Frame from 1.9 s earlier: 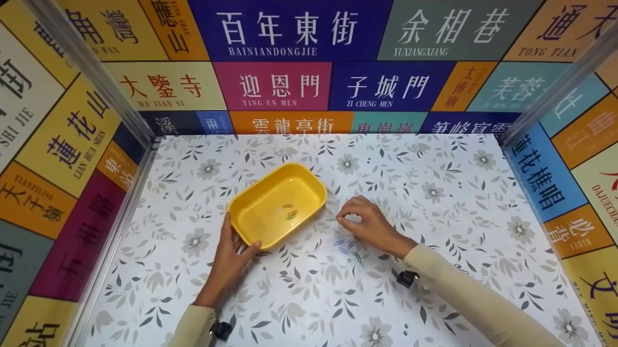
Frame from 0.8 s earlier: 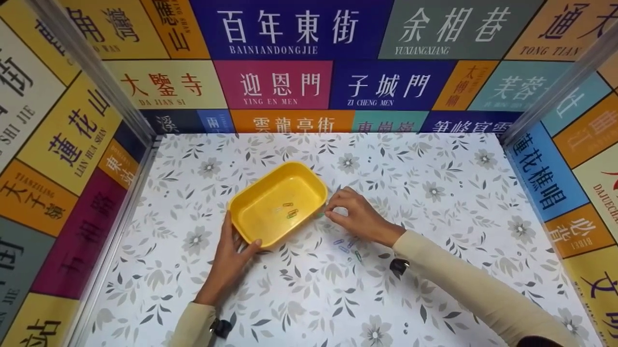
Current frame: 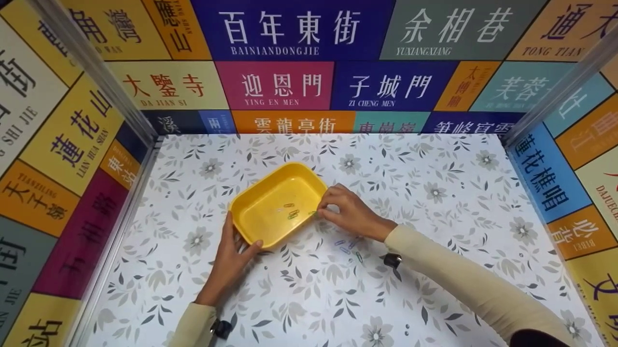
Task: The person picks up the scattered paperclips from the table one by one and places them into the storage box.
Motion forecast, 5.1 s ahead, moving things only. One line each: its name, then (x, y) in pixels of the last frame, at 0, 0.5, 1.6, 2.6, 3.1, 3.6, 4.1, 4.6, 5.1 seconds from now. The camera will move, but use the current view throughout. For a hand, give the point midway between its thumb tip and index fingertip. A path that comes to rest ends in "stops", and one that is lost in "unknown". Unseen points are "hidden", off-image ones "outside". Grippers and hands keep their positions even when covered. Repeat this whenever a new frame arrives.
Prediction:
green paperclip: (312, 213) (308, 214) (297, 209) (290, 209) (288, 209) (286, 211) stops
right hand: (324, 209) (319, 211) (309, 203) (298, 201) (296, 200) (293, 204) (293, 205) (299, 197) (311, 198)

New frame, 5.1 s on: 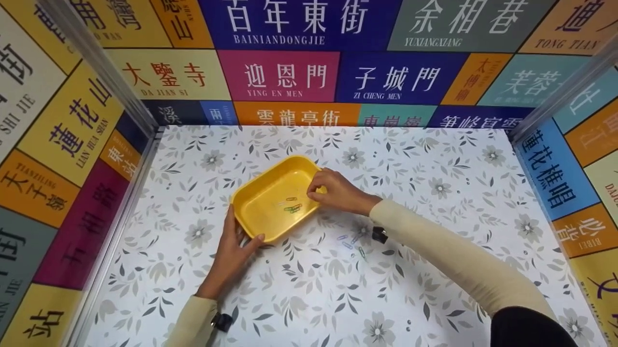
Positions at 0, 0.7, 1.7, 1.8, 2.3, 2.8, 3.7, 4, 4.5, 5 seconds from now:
right hand: (314, 192) (333, 195) (353, 210) (353, 212) (358, 219) (363, 224) (364, 233) stops

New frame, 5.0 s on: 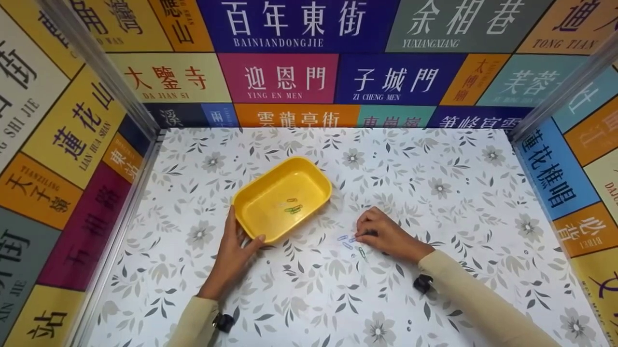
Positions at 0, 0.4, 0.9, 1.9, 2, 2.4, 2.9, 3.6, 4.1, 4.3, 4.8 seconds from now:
purple paperclip: (352, 239) (353, 239) (352, 237) (350, 232) (350, 232) (350, 232) (349, 231) (346, 232) (344, 231) stops
right hand: (364, 236) (364, 235) (364, 233) (362, 228) (362, 228) (360, 228) (359, 227) (357, 224) (351, 224) stops

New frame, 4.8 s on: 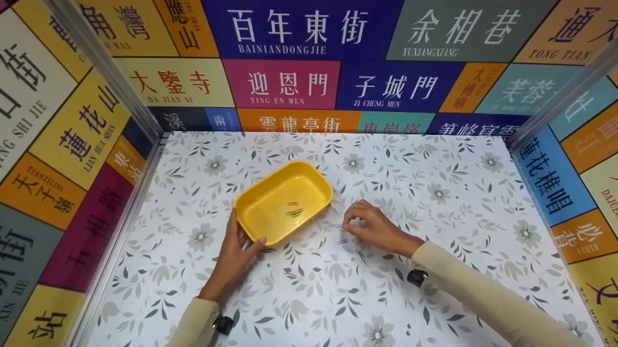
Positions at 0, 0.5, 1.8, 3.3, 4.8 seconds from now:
purple paperclip: (342, 232) (341, 229) (331, 224) (317, 219) (303, 217)
right hand: (350, 223) (348, 218) (337, 213) (323, 209) (309, 209)

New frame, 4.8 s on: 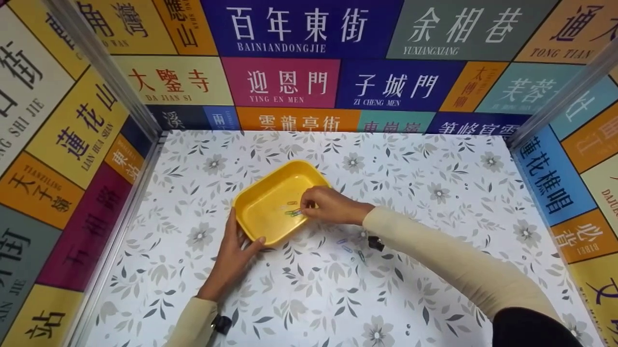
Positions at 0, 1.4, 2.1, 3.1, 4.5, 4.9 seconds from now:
purple paperclip: (302, 217) (286, 221) stops
right hand: (309, 208) (294, 214) (287, 214) (289, 210) (314, 196) (321, 198)

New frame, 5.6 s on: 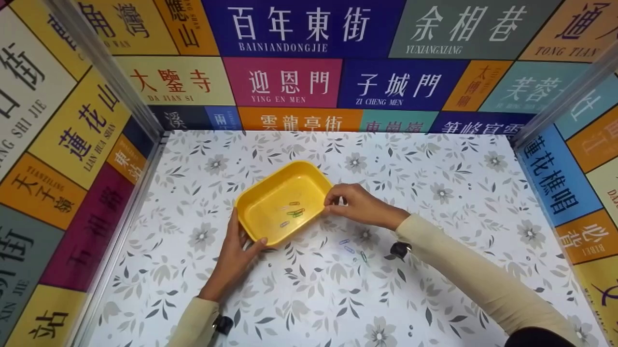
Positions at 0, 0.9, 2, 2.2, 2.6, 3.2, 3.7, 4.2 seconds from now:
right hand: (331, 205) (350, 222) (356, 237) stops

